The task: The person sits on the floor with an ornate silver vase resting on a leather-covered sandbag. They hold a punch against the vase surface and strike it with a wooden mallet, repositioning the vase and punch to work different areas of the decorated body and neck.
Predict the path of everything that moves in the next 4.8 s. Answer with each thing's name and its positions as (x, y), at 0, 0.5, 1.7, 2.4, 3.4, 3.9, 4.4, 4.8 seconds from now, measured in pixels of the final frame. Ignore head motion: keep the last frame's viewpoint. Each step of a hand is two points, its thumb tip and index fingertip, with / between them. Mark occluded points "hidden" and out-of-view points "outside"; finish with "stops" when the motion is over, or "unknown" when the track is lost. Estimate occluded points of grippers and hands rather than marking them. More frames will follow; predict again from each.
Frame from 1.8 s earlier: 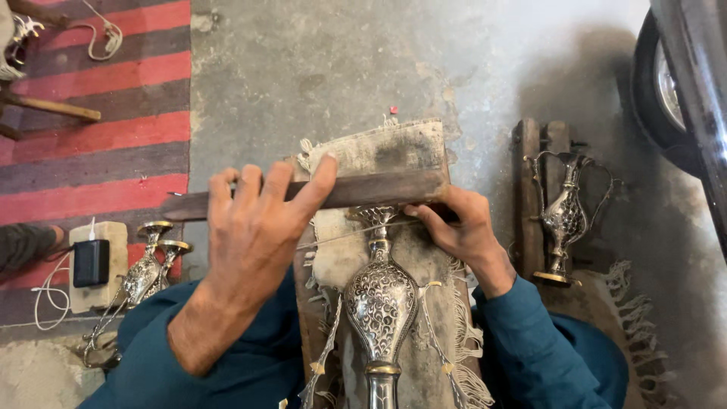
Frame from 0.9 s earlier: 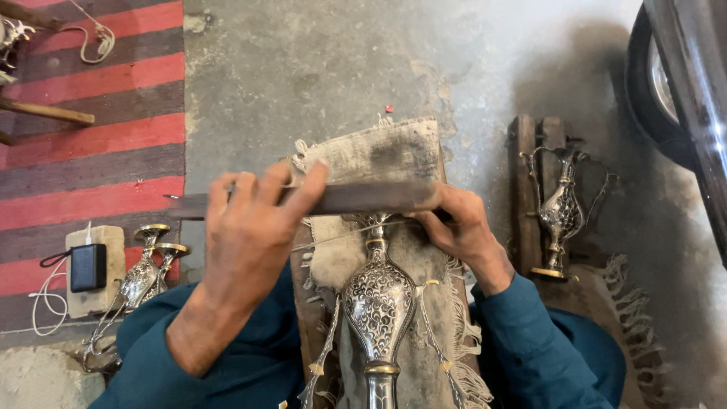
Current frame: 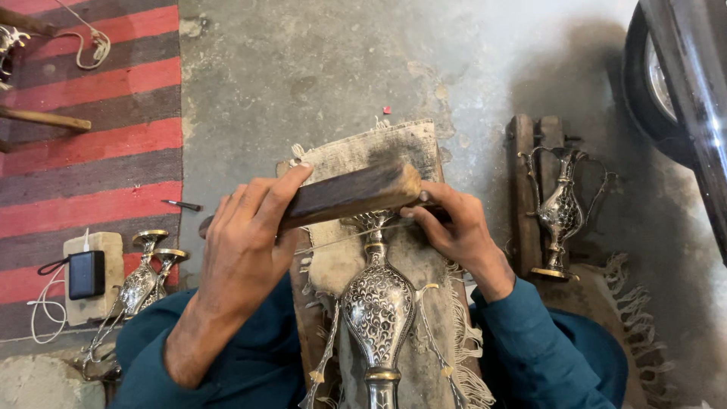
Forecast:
dark wooden mallet stick: (309, 203) (317, 214) (270, 280) (283, 240) (279, 225) (288, 217) (293, 237) (292, 265)
small metal punch: (419, 200) hidden (381, 189) (385, 188) (385, 193) (385, 190) (425, 181) (407, 189)
left hand: (290, 227)/(301, 167) (284, 206)/(317, 161) (303, 310)/(284, 285) (279, 270)/(261, 223) (278, 235)/(266, 197) (280, 234)/(255, 191) (299, 274)/(278, 224) (301, 296)/(275, 246)
right hand: (413, 210)/(413, 187) (419, 214)/(413, 192) (386, 201)/(380, 172) (390, 199)/(382, 175) (391, 202)/(377, 176) (391, 202)/(381, 184) (420, 194)/(422, 168) (405, 201)/(401, 173)

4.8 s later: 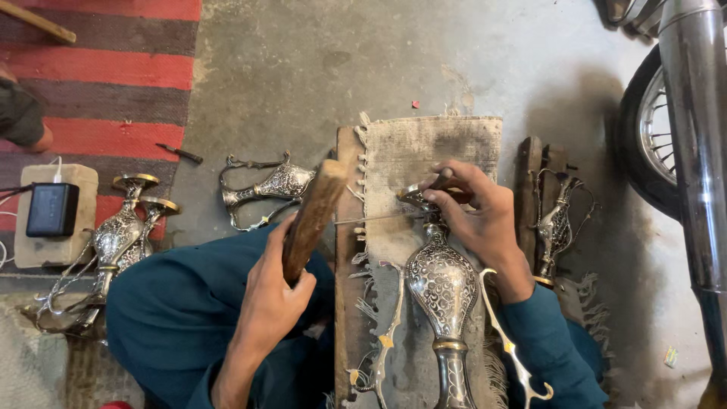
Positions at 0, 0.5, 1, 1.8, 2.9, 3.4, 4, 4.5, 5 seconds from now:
dark wooden mallet stick: (304, 236) (316, 210) (336, 192) (325, 174) (339, 175) (329, 179) (336, 172) (329, 171) (313, 162)
left hand: (308, 270)/(291, 214) (300, 237)/(310, 175) (320, 209)/(344, 149) (311, 194)/(332, 143) (315, 209)/(333, 141) (306, 193)/(342, 138) (318, 186)/(342, 125) (315, 189)/(342, 126) (304, 196)/(308, 129)

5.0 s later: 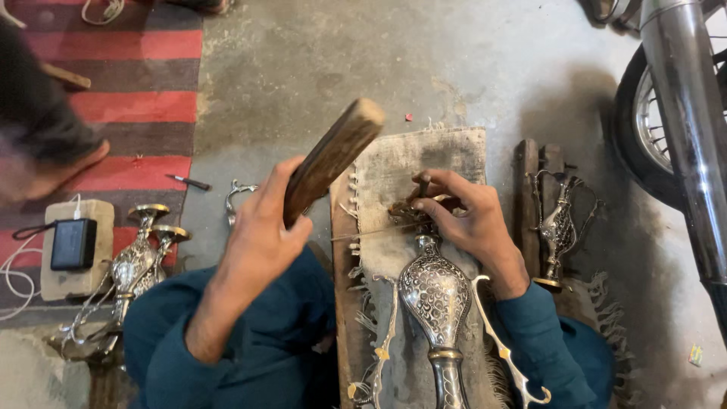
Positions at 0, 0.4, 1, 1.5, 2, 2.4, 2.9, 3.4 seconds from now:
dark wooden mallet stick: (309, 182) (329, 200) (321, 198) (318, 192) (299, 212) (315, 211) (372, 214) (385, 176)
small metal punch: (421, 187) (419, 189) (415, 191) (409, 190) (434, 188) (435, 194) (472, 188) (476, 179)
left hand: (303, 215)/(301, 151) (309, 215)/(333, 158) (306, 214)/(329, 157) (298, 208)/(310, 154) (296, 238)/(293, 187) (305, 239)/(311, 185) (373, 247)/(381, 205) (393, 192)/(382, 159)
right hand: (417, 203)/(418, 174) (418, 205)/(417, 178) (417, 205)/(414, 182) (415, 204)/(412, 178) (426, 205)/(430, 177) (428, 209)/(430, 178) (467, 193)/(480, 171) (470, 184)/(484, 161)

